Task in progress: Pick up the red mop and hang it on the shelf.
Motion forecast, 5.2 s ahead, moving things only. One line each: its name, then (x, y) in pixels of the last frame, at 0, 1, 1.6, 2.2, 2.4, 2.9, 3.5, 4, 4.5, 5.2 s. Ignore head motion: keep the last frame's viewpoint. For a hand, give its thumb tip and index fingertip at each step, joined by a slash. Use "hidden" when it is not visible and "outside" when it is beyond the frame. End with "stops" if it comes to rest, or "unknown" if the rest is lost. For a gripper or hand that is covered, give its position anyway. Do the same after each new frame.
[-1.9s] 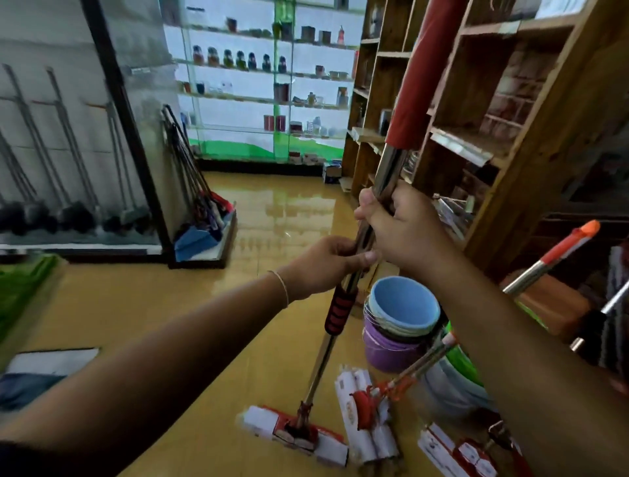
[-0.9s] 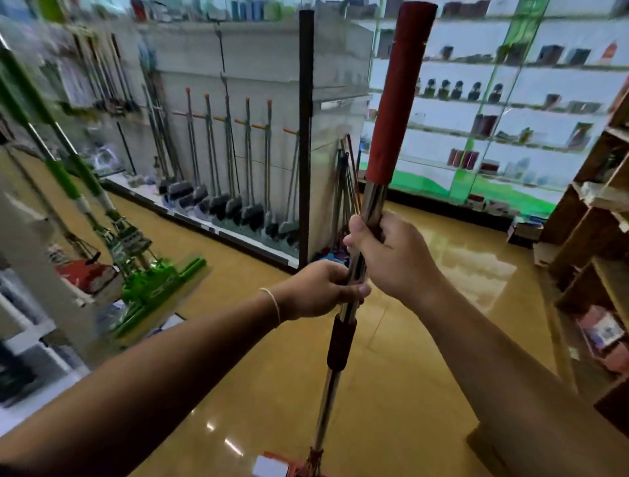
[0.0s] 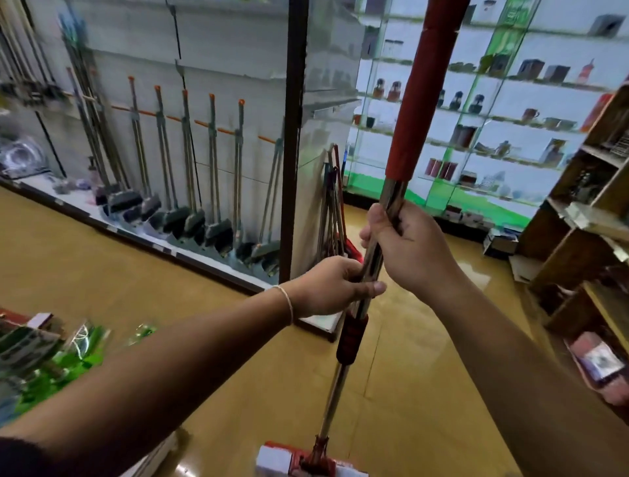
red sponge mop with striped grip: (352, 334) (291, 201) (233, 167) (183, 144) (169, 138) (127, 121) (42, 111) (4, 110) (19, 107) (32, 101)
left hand: (384, 284)/(367, 291) (295, 183)/(293, 187) (240, 150)/(237, 158) (187, 127)/(184, 135) (169, 123)/(167, 129) (121, 113)/(121, 117) (19, 88)/(20, 96) outside outside outside
right hand: (373, 203)/(368, 221) (283, 136)/(283, 147) (222, 111)/(223, 120) (168, 87)/(168, 96) (149, 84)/(149, 93) (95, 63)/(94, 72) outside outside outside outside

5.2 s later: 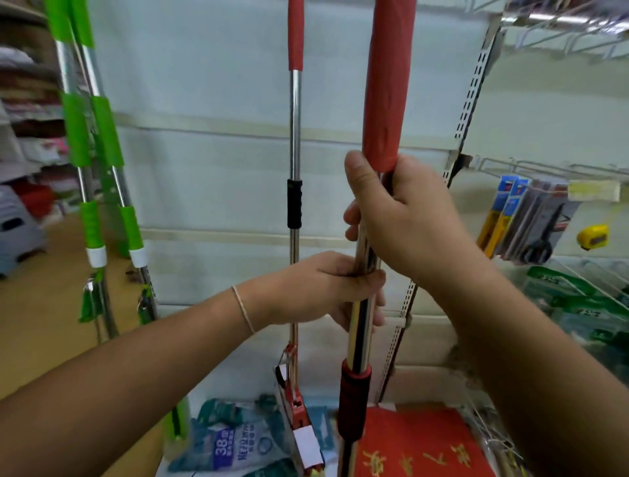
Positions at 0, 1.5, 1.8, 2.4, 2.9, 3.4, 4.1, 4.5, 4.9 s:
red sponge mop with striped grip: (354, 398) (271, 231) (275, 225) (278, 219) (282, 212) (280, 207) (281, 207) (282, 205) (278, 211)
left hand: (382, 277)/(381, 302) (301, 94)/(299, 107) (302, 91)/(298, 101) (301, 91)/(299, 104) (297, 87)/(292, 105) (298, 91)/(291, 104) (300, 98)/(290, 111) (277, 159)/(267, 164) (185, 176)/(172, 171)
right hand: (349, 152)/(353, 196) outside/(272, 6) outside/(271, 1) (271, 2)/(279, 25) (282, 33)/(291, 53) (283, 40)/(300, 54) (285, 42)/(302, 57) (288, 99)/(298, 103) (200, 134)/(223, 145)

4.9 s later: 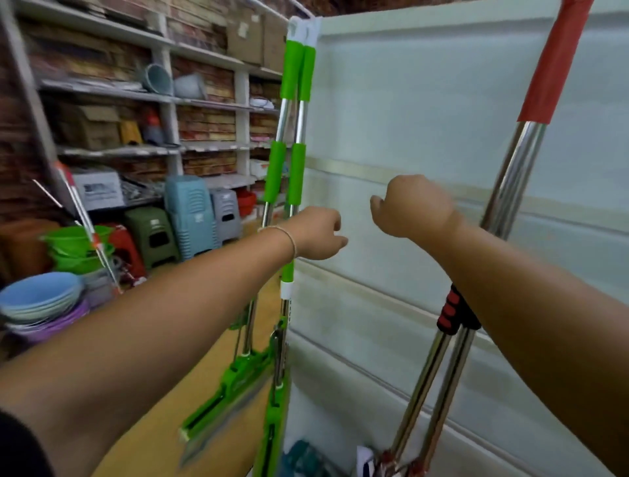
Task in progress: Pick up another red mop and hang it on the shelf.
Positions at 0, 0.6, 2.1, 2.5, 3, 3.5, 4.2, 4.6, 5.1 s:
left hand: (348, 235)/(337, 225) (90, 241)/(84, 236) outside (25, 173)/(19, 170) (43, 165)/(39, 163) (81, 161)/(80, 159) (147, 152)/(145, 151) (167, 155)/(166, 153) (173, 146)/(172, 145)
right hand: (379, 193)/(401, 209) (178, 213)/(200, 227) (40, 164)/(57, 168) (71, 160)/(87, 164) (78, 156)/(92, 162) (104, 150)/(115, 156) (166, 144)/(174, 149) (185, 149)/(191, 153) (187, 142)/(193, 144)

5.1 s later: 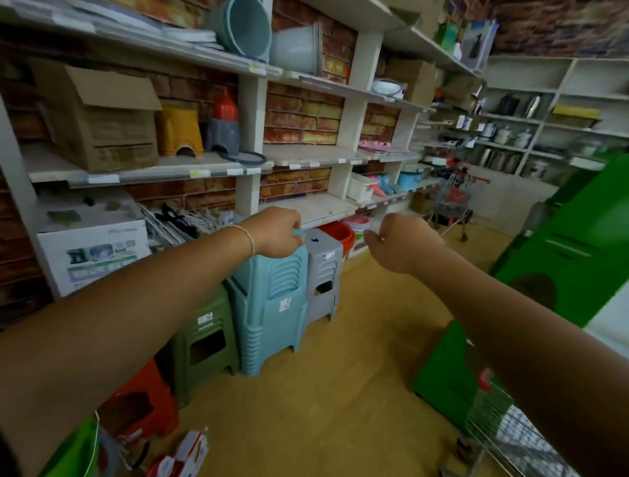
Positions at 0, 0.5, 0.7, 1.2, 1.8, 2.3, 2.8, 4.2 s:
red sponge mop with black grip: outside outside outside outside outside outside outside (54, 312)
left hand: (305, 236)/(298, 224) (253, 220)/(247, 216) (232, 209)/(223, 209) (179, 199)/(163, 196) (112, 215)/(103, 220) (54, 228)/(43, 234) outside (18, 277)/outside
right hand: (366, 229)/(385, 241) (298, 201)/(314, 207) (269, 193)/(287, 201) (218, 180)/(229, 184) (157, 190)/(171, 191) (98, 202)/(109, 203) (15, 237)/(26, 241) outside

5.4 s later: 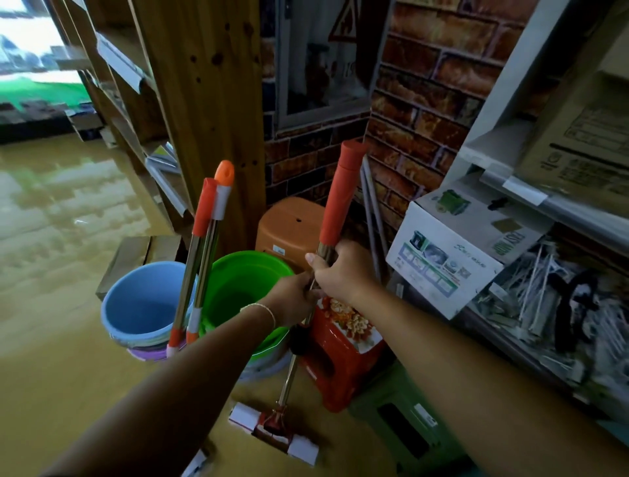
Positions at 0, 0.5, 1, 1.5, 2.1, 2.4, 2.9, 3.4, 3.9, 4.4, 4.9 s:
red sponge mop with black grip: (300, 339) (315, 397) (289, 470) outside hidden hidden hidden hidden outside outside outside
left hand: (319, 289)/(315, 288) (332, 358)/(331, 350) (296, 423)/(296, 413) outside unknown
right hand: (306, 254)/(321, 261) (327, 330)/(347, 336) (251, 406)/(289, 420) unknown

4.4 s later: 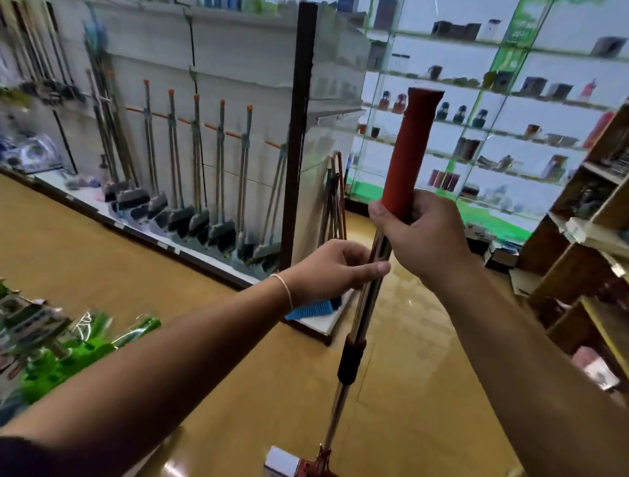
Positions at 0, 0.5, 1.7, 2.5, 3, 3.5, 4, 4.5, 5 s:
red sponge mop with black grip: (351, 360) (327, 255) (216, 166) (173, 140) (143, 139) (100, 134) (63, 132) (35, 110) (9, 108)
left hand: (388, 265)/(374, 273) (345, 201)/(331, 213) (218, 128)/(219, 137) (160, 108)/(157, 115) (105, 97)/(103, 103) (52, 86)/(48, 95) outside outside outside
right hand: (371, 199)/(379, 211) (331, 160)/(338, 168) (204, 100)/(207, 104) (144, 80)/(145, 87) (89, 62)/(84, 71) (31, 45)/(29, 56) outside outside outside

